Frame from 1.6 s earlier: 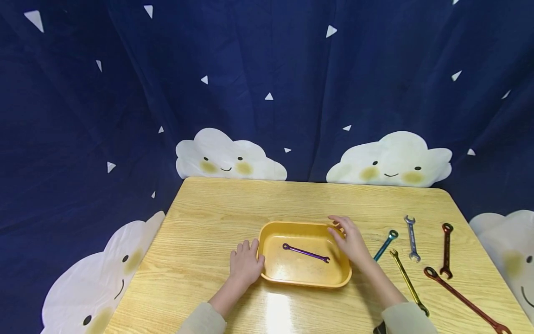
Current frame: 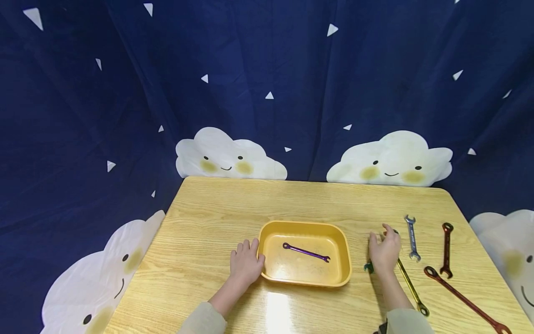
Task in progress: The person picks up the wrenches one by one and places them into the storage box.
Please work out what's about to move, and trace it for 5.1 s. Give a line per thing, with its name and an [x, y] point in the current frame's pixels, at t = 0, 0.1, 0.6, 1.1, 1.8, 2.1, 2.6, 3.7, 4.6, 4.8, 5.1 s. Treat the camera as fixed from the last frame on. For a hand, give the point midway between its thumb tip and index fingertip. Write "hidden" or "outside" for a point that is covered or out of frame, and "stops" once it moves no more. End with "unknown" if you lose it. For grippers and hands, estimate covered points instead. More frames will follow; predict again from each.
teal combination wrench: [381, 250] [381, 250] [381, 250] [381, 250] [381, 250] [380, 249] [380, 248] [379, 245] [378, 240] stops
right hand: [380, 229] [383, 230] [387, 234] [391, 238] [393, 240] [388, 238] [387, 238] [384, 235] [382, 231] stops

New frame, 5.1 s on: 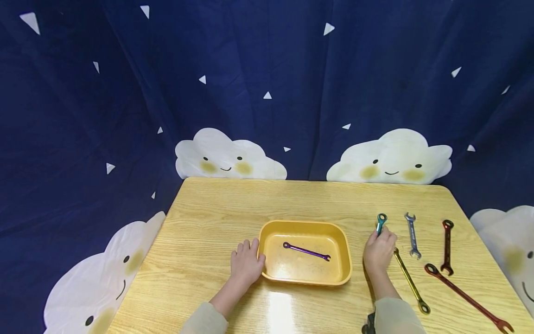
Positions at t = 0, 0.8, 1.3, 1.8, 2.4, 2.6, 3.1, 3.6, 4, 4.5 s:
teal combination wrench: [378, 238] [378, 234] [377, 231] [376, 228] [375, 223] [375, 223] [371, 220] [363, 218] [355, 219] [344, 221]
right hand: [382, 228] [382, 225] [379, 222] [378, 219] [377, 214] [376, 213] [372, 210] [363, 209] [354, 210] [342, 212]

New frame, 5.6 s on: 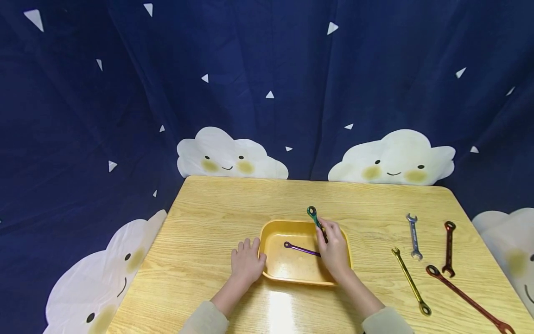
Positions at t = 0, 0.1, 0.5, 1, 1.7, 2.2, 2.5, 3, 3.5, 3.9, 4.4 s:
teal combination wrench: [323, 232] [321, 233] [316, 237] [310, 242] [303, 250] [301, 254] [301, 255] [301, 258] stops
right hand: [319, 224] [318, 225] [311, 230] [304, 234] [295, 243] [290, 247] [290, 248] [288, 251] stops

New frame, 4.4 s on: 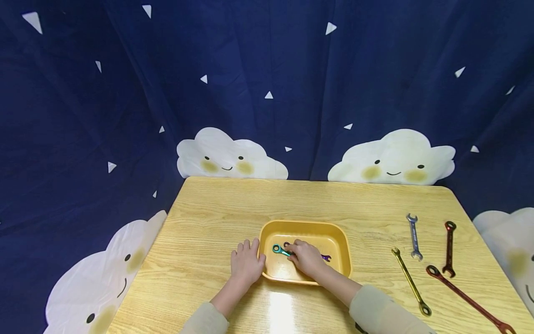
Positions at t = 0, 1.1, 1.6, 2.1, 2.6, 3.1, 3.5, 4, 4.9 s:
right hand: [288, 253] [295, 238] [308, 232] [330, 229] [352, 228] [366, 231] [375, 234] [386, 240] [397, 250]

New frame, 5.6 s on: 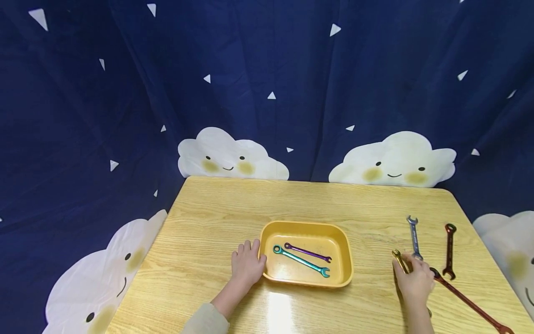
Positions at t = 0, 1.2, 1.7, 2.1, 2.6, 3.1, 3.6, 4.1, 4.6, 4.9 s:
gold combination wrench: [411, 282] [410, 282] [411, 282] [412, 282] [412, 280] [412, 275] [409, 269] [405, 262] [396, 256] [389, 253]
right hand: [401, 258] [403, 260] [404, 260] [406, 258] [406, 256] [405, 251] [403, 245] [398, 238] [388, 233] [380, 230]

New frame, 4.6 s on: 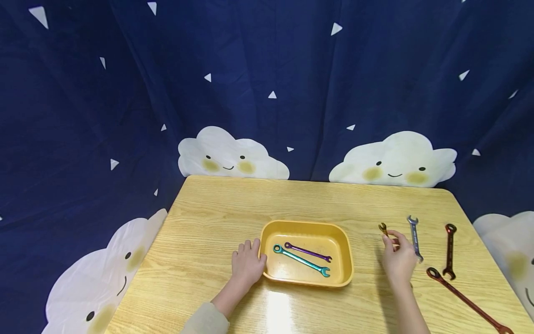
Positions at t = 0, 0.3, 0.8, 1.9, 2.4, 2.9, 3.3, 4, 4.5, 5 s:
gold combination wrench: [396, 256] [390, 253] [381, 250] [347, 241] [337, 241] [326, 242] [319, 244] [309, 250] [304, 253] [302, 253]
right hand: [389, 233] [381, 230] [370, 228] [334, 224] [322, 226] [310, 231] [302, 234] [292, 243] [287, 249] [285, 250]

